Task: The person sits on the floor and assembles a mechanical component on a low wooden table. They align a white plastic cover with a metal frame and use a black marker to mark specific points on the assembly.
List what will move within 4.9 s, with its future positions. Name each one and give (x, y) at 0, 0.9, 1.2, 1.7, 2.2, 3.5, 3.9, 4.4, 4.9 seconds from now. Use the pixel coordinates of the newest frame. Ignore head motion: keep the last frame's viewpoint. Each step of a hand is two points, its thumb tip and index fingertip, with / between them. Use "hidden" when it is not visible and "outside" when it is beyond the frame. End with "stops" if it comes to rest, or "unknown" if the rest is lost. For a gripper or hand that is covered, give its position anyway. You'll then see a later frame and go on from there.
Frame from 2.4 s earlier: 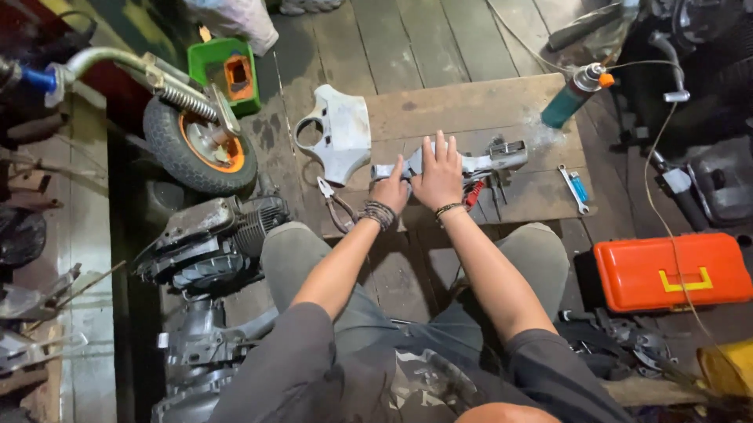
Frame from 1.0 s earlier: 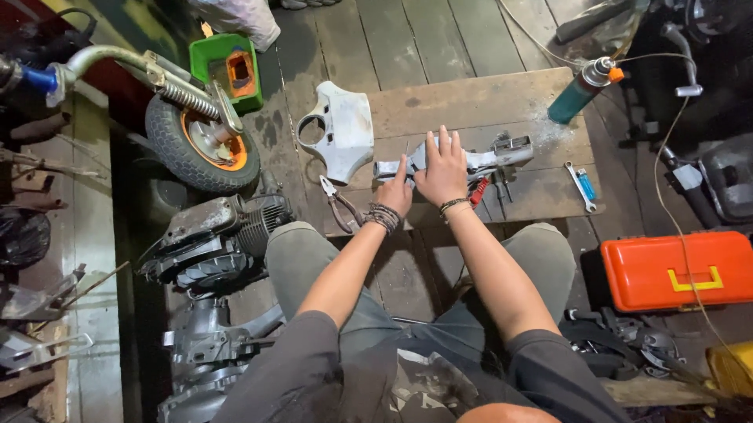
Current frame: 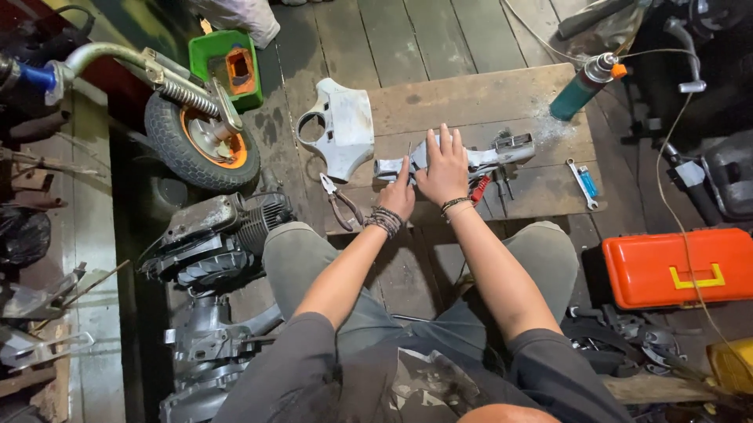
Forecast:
thin dark marking tool: (409, 156) hidden hidden hidden (407, 161) hidden (405, 159) (401, 195) (399, 195)
left hand: (409, 187)/(406, 155) (411, 192)/(410, 158) (410, 191)/(412, 159) (411, 189)/(410, 157) (409, 189)/(404, 159) (406, 187)/(402, 157) (407, 191)/(403, 160) (403, 213)/(401, 183) (401, 208)/(399, 183)

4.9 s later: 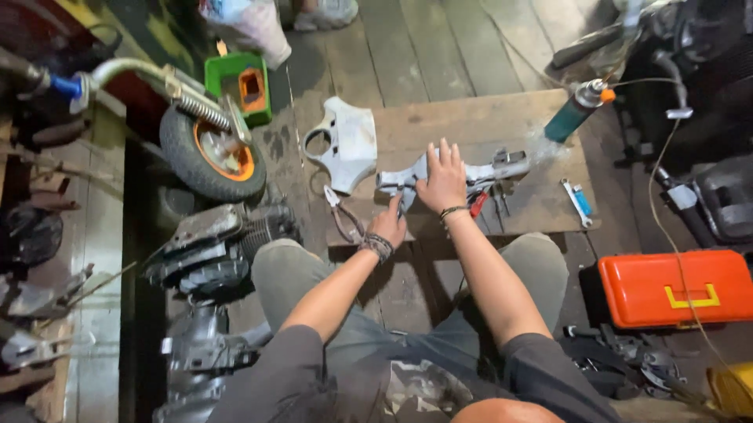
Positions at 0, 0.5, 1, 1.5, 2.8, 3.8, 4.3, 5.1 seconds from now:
thin dark marking tool: (400, 206) (404, 203) (403, 207) (400, 203) (388, 197) (378, 197) (379, 201) (391, 210)
left hand: (401, 218)/(401, 194) (406, 216)/(404, 191) (407, 218)/(403, 193) (404, 215)/(399, 192) (391, 205)/(386, 181) (384, 209)/(377, 186) (383, 213)/(376, 188) (394, 221)/(392, 195)

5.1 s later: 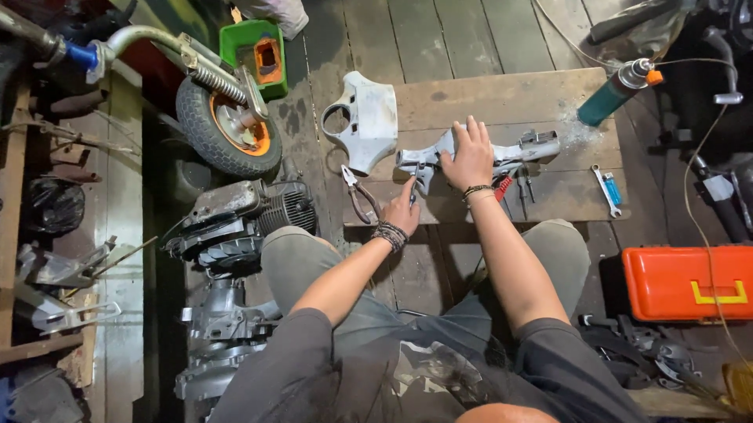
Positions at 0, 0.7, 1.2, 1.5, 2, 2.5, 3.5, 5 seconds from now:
thin dark marking tool: (413, 192) (420, 186) (423, 184) (428, 183) (427, 188) (423, 181) stops
left hand: (415, 204)/(414, 176) (423, 199)/(421, 173) (426, 196)/(424, 172) (431, 198)/(428, 173) (429, 202)/(428, 177) (426, 194)/(425, 167) (418, 189)/(415, 162) (420, 191)/(419, 162)

